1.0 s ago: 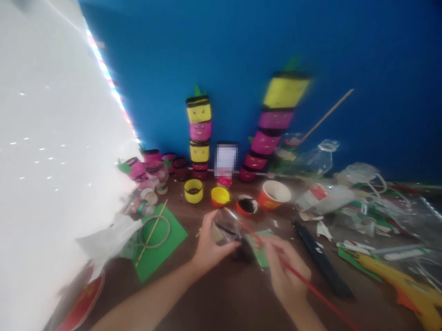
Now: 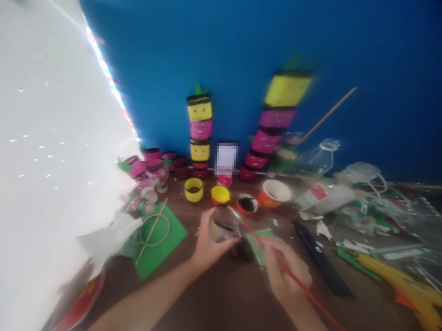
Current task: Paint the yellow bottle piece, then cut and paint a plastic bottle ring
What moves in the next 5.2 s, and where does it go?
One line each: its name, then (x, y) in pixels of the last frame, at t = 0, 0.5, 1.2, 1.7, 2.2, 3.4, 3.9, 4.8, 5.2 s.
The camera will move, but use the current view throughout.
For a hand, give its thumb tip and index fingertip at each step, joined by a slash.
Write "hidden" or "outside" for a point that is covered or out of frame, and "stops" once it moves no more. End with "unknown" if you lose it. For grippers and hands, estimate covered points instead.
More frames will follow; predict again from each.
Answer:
long red paintbrush: (284, 265) (286, 264) (289, 266) (289, 266) (288, 268) (279, 271) (277, 271) (278, 273) (295, 265)
left hand: (236, 239)/(217, 209) (235, 238)/(216, 209) (233, 236)/(214, 209) (232, 236)/(215, 208) (232, 236)/(215, 209) (236, 241)/(219, 212) (234, 238)/(216, 212) (229, 233)/(212, 210) (231, 234)/(211, 208)
right hand: (268, 246)/(261, 243) (271, 245)/(262, 241) (273, 243)/(265, 241) (275, 247)/(264, 244) (275, 249)/(264, 245) (259, 250)/(252, 244) (261, 250)/(253, 248) (272, 261)/(262, 254) (277, 250)/(275, 248)

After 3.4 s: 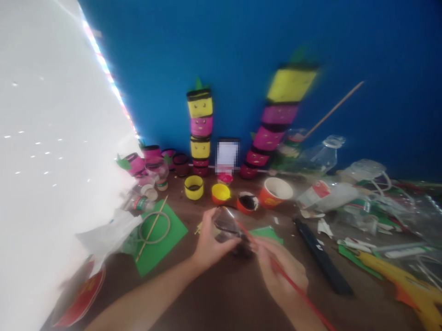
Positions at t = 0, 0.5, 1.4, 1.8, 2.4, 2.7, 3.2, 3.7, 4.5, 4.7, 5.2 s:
long red paintbrush: (280, 269) (279, 269) (280, 272) (296, 264) (293, 274) (282, 278) (281, 279) (282, 282) stops
left hand: (237, 239)/(220, 209) (234, 236)/(216, 209) (229, 230)/(213, 208) (232, 232)/(212, 206) (209, 214)/(214, 204) (212, 215)/(217, 207) stops
right hand: (260, 248)/(253, 243) (262, 248)/(254, 246) (273, 260)/(263, 252) (278, 248)/(276, 246) (275, 254)/(269, 246) (264, 255)/(257, 248) (265, 258)/(258, 253) stops

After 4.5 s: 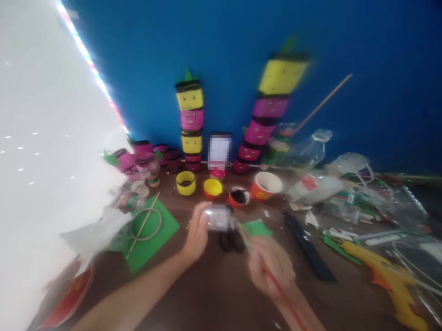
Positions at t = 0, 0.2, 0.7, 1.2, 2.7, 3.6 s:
long red paintbrush: (269, 274) (267, 274) (268, 274) (270, 276) (294, 256) (262, 270)
right hand: (255, 249)/(248, 246) (254, 251)/(247, 249) (254, 249)/(248, 247) (257, 254)/(248, 252) (274, 235)/(267, 229) (250, 250)/(244, 246)

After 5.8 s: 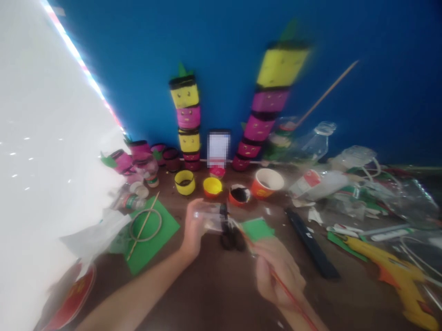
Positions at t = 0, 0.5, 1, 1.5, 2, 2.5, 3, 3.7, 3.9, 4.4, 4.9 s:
long red paintbrush: (273, 273) (264, 279) (265, 281) (266, 279) (266, 278) (273, 279) (285, 284) (315, 274) (319, 251) (314, 246) (313, 258)
right hand: (260, 256)/(253, 252) (250, 255)/(243, 254) (250, 258)/(243, 257) (252, 256)/(245, 257) (253, 257)/(245, 257) (256, 258)/(247, 258) (264, 262)/(256, 263) (281, 250)/(271, 251) (283, 230)/(275, 231) (291, 231)/(284, 232) (279, 236)/(274, 231)

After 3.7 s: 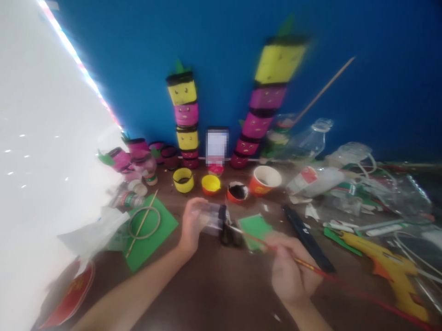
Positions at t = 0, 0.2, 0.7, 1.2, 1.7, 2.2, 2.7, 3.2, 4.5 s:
long red paintbrush: (311, 268) (315, 245) (310, 240) (309, 252) (303, 257) (304, 257) (312, 253) (304, 265) (301, 269)
left hand: (199, 209)/(202, 201) (194, 202)/(201, 199) (199, 204)/(205, 196) (195, 199)/(216, 210) (200, 201)/(221, 219) (200, 202)/(220, 218) (205, 204)/(224, 218) (204, 205)/(224, 226) (206, 207)/(226, 234)
right hand: (278, 245)/(268, 246) (280, 225)/(272, 226) (288, 226)/(281, 227) (276, 231)/(271, 226) (264, 235)/(258, 229) (263, 234)/(258, 228) (284, 232)/(279, 225) (277, 242)/(273, 237) (271, 242)/(265, 243)

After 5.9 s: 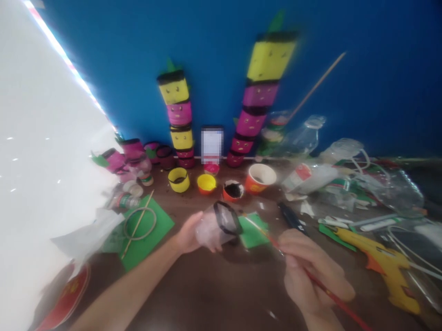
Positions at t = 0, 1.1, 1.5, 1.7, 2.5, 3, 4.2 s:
clear plastic bottle ring with black rim: (218, 225) (222, 230) (222, 228) (221, 227) (204, 206) (192, 206) (208, 211)
long red paintbrush: hidden (291, 271) (289, 271) (290, 274) (306, 268) (288, 262) (308, 241)
left hand: (202, 210)/(223, 222) (210, 225)/(221, 220) (209, 223)/(220, 219) (209, 222)/(219, 217) (194, 199)/(212, 207) (194, 201)/(204, 209) (189, 213)/(211, 204)

